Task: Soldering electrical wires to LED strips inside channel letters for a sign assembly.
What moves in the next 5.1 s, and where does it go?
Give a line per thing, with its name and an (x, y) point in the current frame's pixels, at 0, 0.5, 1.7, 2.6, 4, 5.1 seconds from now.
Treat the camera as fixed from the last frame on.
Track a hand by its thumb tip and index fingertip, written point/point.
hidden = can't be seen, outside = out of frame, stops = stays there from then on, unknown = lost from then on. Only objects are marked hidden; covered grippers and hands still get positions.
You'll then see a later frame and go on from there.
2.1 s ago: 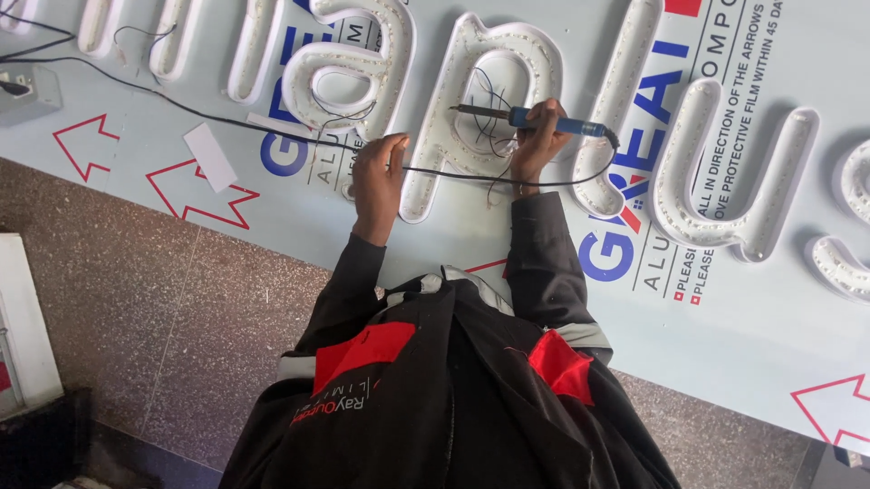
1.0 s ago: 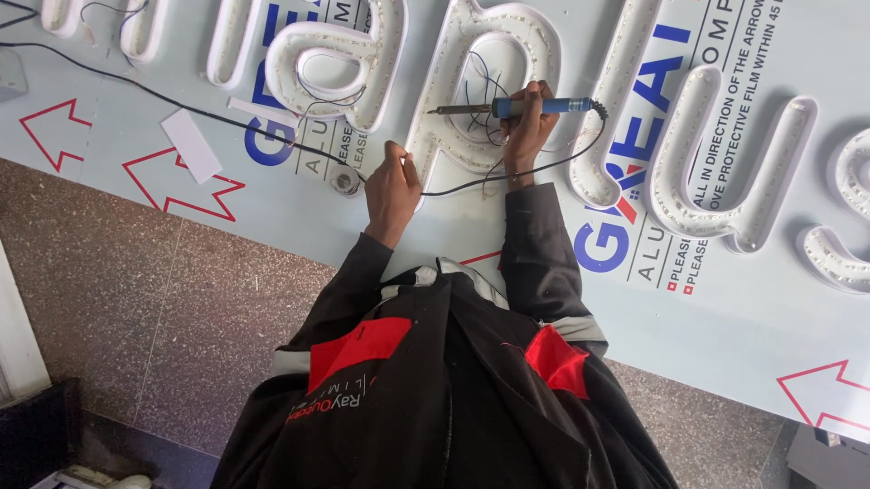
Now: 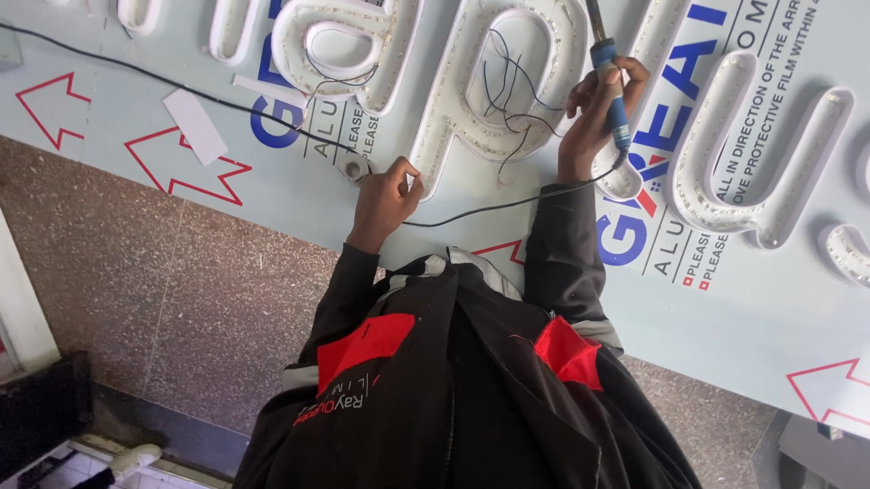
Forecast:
blue soldering iron: (605, 61) (616, 96) (543, 128) (563, 133) (578, 129) (585, 127)
left hand: (419, 179)/(412, 180) (437, 124)/(423, 121) (449, 119)/(425, 104) (455, 130)/(423, 91) (453, 124)/(447, 127) (443, 124)/(438, 122)
right hand: (616, 72)/(611, 67) (636, 104)/(621, 105) (564, 117)/(559, 132) (585, 123)/(573, 139) (601, 126)/(586, 129) (610, 125)/(595, 128)

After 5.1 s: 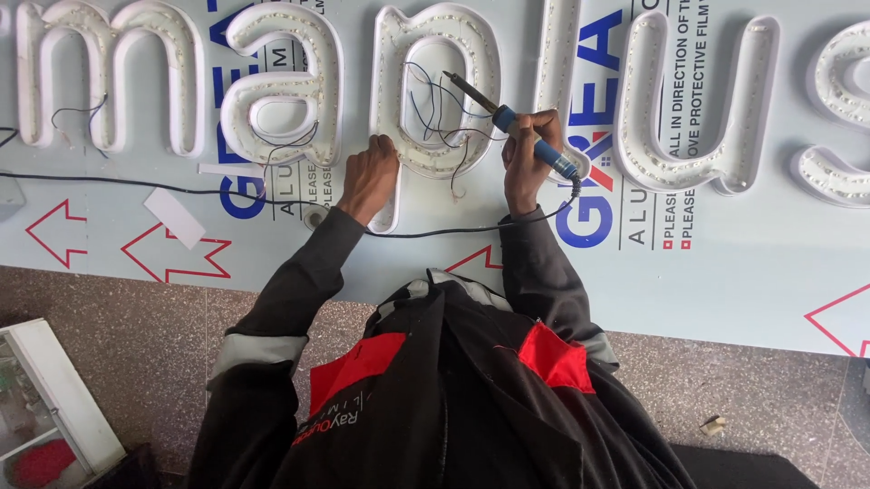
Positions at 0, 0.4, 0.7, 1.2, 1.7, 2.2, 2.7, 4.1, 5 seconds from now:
blue soldering iron: (510, 124) (509, 123) (507, 122) (507, 122) (509, 122) (499, 125) (480, 150) (468, 151) (469, 151)
short dark wire: (462, 158) (462, 158) (462, 158) (462, 158) (461, 137) (378, 130) (395, 154) stops
left hand: (390, 155)/(385, 155) (387, 160)/(380, 159) (383, 159)/(382, 149) (392, 152)/(394, 151) (455, 161)/(460, 157) (368, 137)/(370, 135) (383, 154)/(383, 153) (390, 156)/(389, 157) (392, 158)/(388, 159)
right hand: (531, 116)/(521, 122) (529, 116)/(519, 123) (528, 116)/(517, 122) (525, 115)/(515, 121) (527, 116)/(517, 121) (518, 118)/(507, 126) (498, 131)/(483, 142) (483, 130)/(468, 143) (487, 131)/(472, 145)

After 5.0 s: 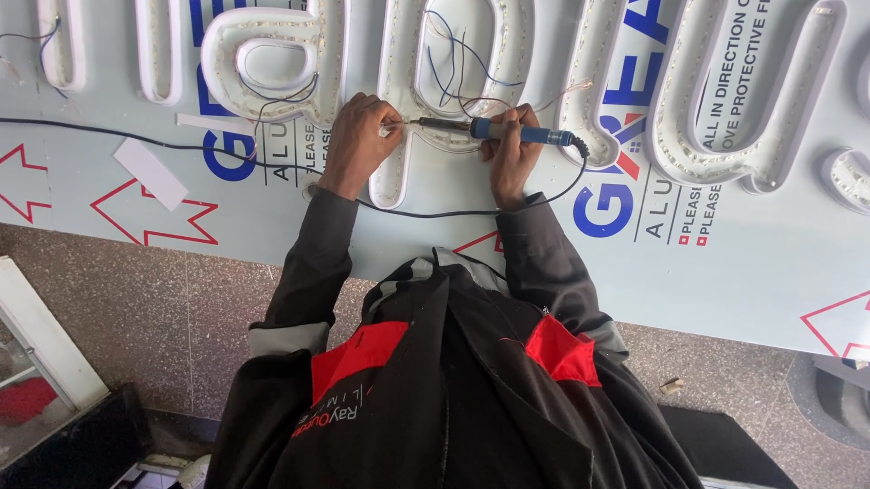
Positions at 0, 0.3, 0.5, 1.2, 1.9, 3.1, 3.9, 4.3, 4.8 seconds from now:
blue soldering iron: (489, 129) (488, 130) (490, 130) (497, 130) (555, 101) (557, 103) (548, 102) (526, 110) (522, 104)
bunch of thin blue and black wires: (458, 71) (458, 71) (458, 71) (458, 71) (458, 71) (459, 81) (448, 47) (468, 57) (468, 57)
short dark wire: (404, 124) (405, 124) (407, 124) (409, 125) (419, 108) hidden (394, 133) stops
left hand: (400, 125)/(396, 127) (401, 125)/(396, 127) (398, 127)/(395, 130) (395, 124)/(395, 126) (417, 113)/(417, 98) (424, 62)/(417, 71) outside outside (353, 27)/(353, 26)
right hand: (513, 109)/(493, 121) (513, 111)/(495, 121) (515, 111)/(494, 121) (521, 116)/(508, 127) (586, 108)/(562, 110) (582, 109)/(565, 106) (574, 107)/(555, 109) (556, 108)/(536, 119) (538, 117)/(529, 104)

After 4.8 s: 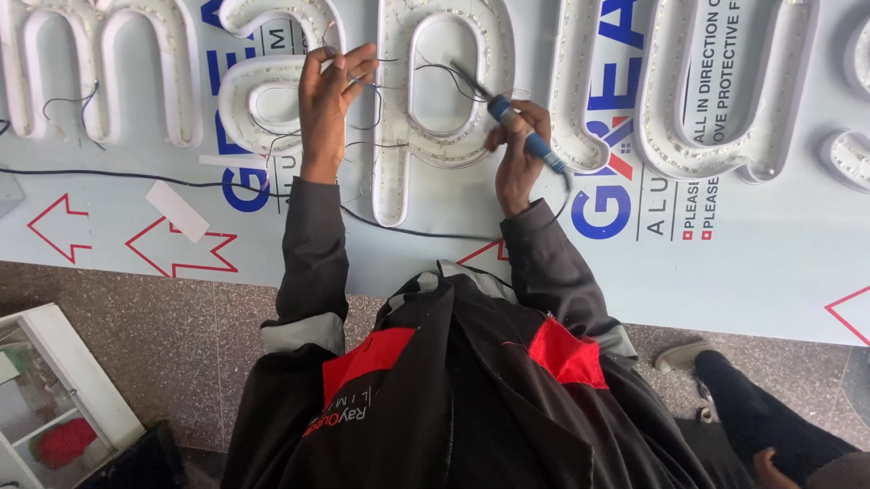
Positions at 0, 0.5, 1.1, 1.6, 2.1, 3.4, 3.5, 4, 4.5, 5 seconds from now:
blue soldering iron: (504, 113) (494, 98) (525, 95) (504, 114) (490, 135) stops
bunch of thin blue and black wires: (449, 73) (453, 80) (480, 107) stops
short dark wire: (378, 144) (378, 144) (398, 145) (403, 143) (400, 143) (398, 146) (398, 146) (400, 145) stops
left hand: (340, 59)/(343, 59) (374, 76)/(375, 74) (396, 133)/(401, 133) (402, 138)/(400, 144) (399, 138)/(395, 141) (399, 141)/(395, 144) (398, 141)/(395, 144) (401, 143)/(398, 145) stops
right hand: (519, 123)/(512, 112) (463, 120)/(493, 116) (554, 114)/(543, 92) (506, 109)/(512, 108) (503, 114)/(498, 122) stops

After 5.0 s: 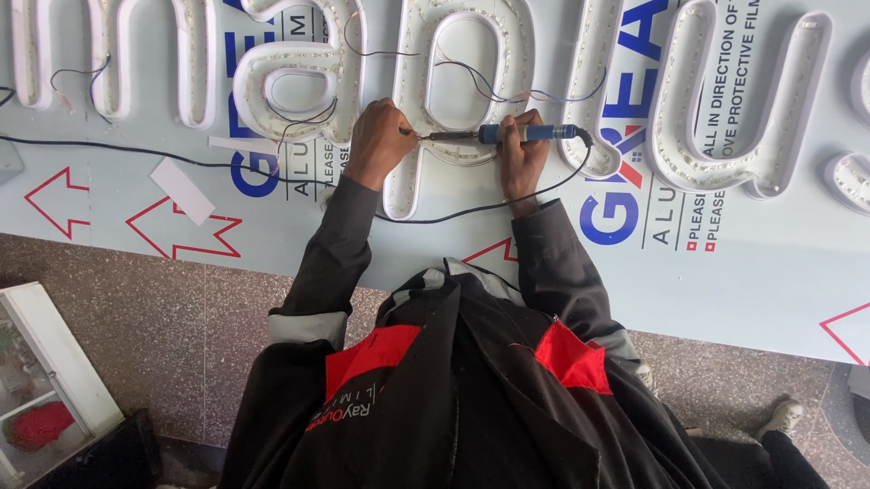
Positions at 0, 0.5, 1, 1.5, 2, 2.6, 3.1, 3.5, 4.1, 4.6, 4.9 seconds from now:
blue soldering iron: (498, 133) (498, 135) (488, 150) (481, 157) (489, 150) (480, 156) (472, 162) (487, 154) (478, 159) (488, 154) (498, 147)
right hand: (511, 113)/(504, 122) (514, 116)/(506, 124) (497, 137)/(497, 140) (488, 144)/(491, 150) (500, 138)/(499, 142) (486, 147)/(488, 149) (472, 154)/(478, 161) (493, 146)/(494, 149) (483, 148)/(485, 150) (496, 145)/(496, 149) (508, 136)/(506, 138)

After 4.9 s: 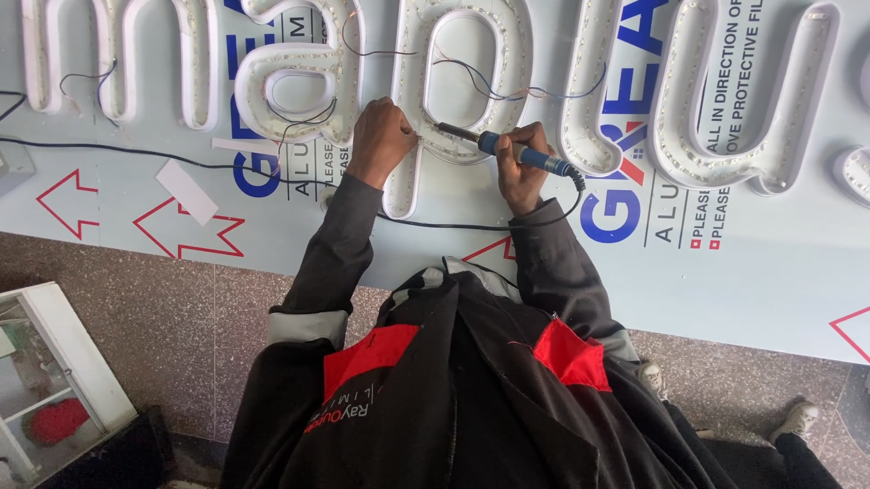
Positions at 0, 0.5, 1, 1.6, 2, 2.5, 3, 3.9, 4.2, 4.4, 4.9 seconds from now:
blue soldering iron: (498, 144) (502, 141) (504, 135) (517, 131) (597, 136) (697, 144) (682, 139) (624, 150) (615, 164) (625, 162) (659, 157)
small solder spool: (326, 201) (326, 201) (326, 201) (326, 201) (339, 224) (456, 239) (465, 228) (479, 213) stops
grey power socket box: (15, 164) (15, 164) (15, 164) (15, 164) (15, 164) (15, 164) (15, 164) (15, 164) (5, 169) outside (56, 141)
short dark wire: (417, 136) (418, 136) (403, 136) (383, 137) stops
left hand: (409, 133)/(405, 142) (411, 131)/(407, 141) (412, 133)/(410, 133) (306, 151)/(302, 143) (353, 222)/(347, 217) (466, 247)/(463, 248) (466, 227)/(478, 223) (70, 146)/(13, 190) outside outside (60, 123)/(10, 140)
right hand: (507, 133)/(506, 135) (511, 128)/(508, 131) (514, 125)/(512, 128) (527, 121)/(523, 127) (621, 133)/(612, 137) (704, 141)/(707, 133) (688, 106)/(691, 112) (608, 93)/(610, 88) (633, 140)/(630, 139) (641, 157)/(635, 157) (675, 154)/(671, 142)

